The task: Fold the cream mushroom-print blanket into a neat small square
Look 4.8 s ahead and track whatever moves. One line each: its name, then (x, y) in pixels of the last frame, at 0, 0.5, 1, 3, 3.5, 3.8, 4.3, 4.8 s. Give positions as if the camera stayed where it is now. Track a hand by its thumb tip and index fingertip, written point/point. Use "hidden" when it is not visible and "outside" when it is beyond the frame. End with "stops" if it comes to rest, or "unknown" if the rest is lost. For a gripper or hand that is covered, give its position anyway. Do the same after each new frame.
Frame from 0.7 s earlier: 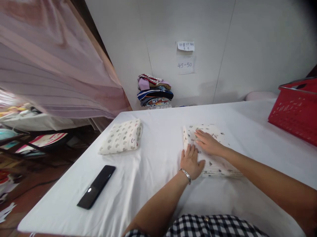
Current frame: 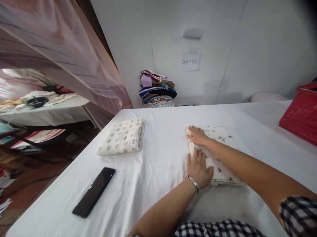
cream cloth with small scattered prints: (217, 155) (217, 155) (217, 155) (230, 156) (226, 155) stops
right hand: (187, 136)/(187, 131) (203, 130)/(202, 124) (234, 145)/(239, 138) (234, 139)/(239, 136) (202, 151)/(207, 148) (202, 154)/(205, 145) (211, 151)/(206, 143) (211, 149)/(205, 142)

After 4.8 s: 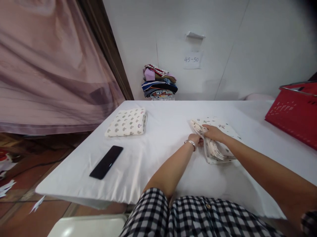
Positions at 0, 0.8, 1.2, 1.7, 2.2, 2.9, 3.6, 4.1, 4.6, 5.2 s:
cream cloth with small scattered prints: (216, 138) (215, 137) (217, 139) (216, 139) (214, 138) (198, 133) (235, 114) outside hidden hidden
left hand: (204, 134)/(203, 134) (198, 129)/(200, 135) (202, 131)/(200, 135) (206, 131)/(201, 133) (208, 129)/(201, 131) (194, 129)/(194, 128) (196, 140)/(199, 140) (196, 140)/(197, 140) (197, 140)/(196, 141) (198, 141)/(201, 142)
right hand: (205, 134)/(200, 129) (199, 135)/(197, 129) (223, 129)/(228, 128) (213, 127)/(215, 125) (208, 128)/(208, 128) (194, 137)/(196, 123) (240, 115)/(231, 105) outside unknown

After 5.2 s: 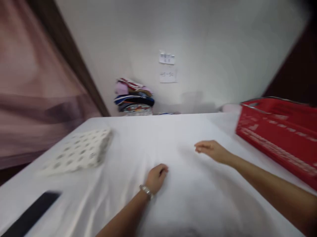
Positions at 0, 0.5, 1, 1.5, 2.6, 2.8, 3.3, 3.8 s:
cream mushroom-print blanket: (79, 151) (79, 151) (89, 150) (123, 137) (153, 145) (159, 146) (159, 153) (158, 151)
left hand: (166, 172)/(169, 172) (125, 173)/(127, 165) (99, 164)/(93, 157) (107, 160)/(106, 152) (112, 146)/(116, 141) (113, 158)/(118, 156) (130, 166)/(131, 171) (147, 160)/(143, 154)
right hand: (199, 148)/(196, 148) (143, 208)/(137, 211) (150, 197)/(146, 196) (163, 161)/(156, 162) (179, 145)/(174, 143) (186, 142)/(182, 139) (186, 145)/(182, 140) (184, 147)/(182, 141)

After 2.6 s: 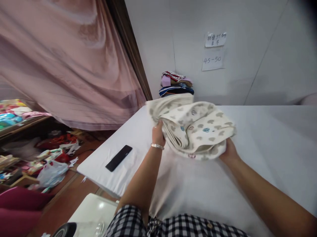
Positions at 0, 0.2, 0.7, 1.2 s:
cream mushroom-print blanket: (192, 128) (196, 132) (196, 137) (196, 137)
left hand: (162, 121)/(164, 119) (160, 132)/(163, 132) (172, 140)/(173, 145) (185, 141)/(181, 135)
right hand: (221, 132)/(216, 130) (230, 131)/(226, 127) (229, 134)/(225, 129) (227, 136)/(225, 130)

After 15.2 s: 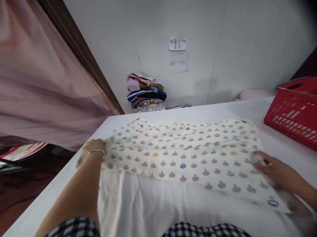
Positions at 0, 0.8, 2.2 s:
left hand: (102, 144)/(100, 145) (200, 154)/(203, 152) (214, 152)/(211, 153)
right hand: (256, 162)/(255, 151) (245, 125)/(246, 126) unknown

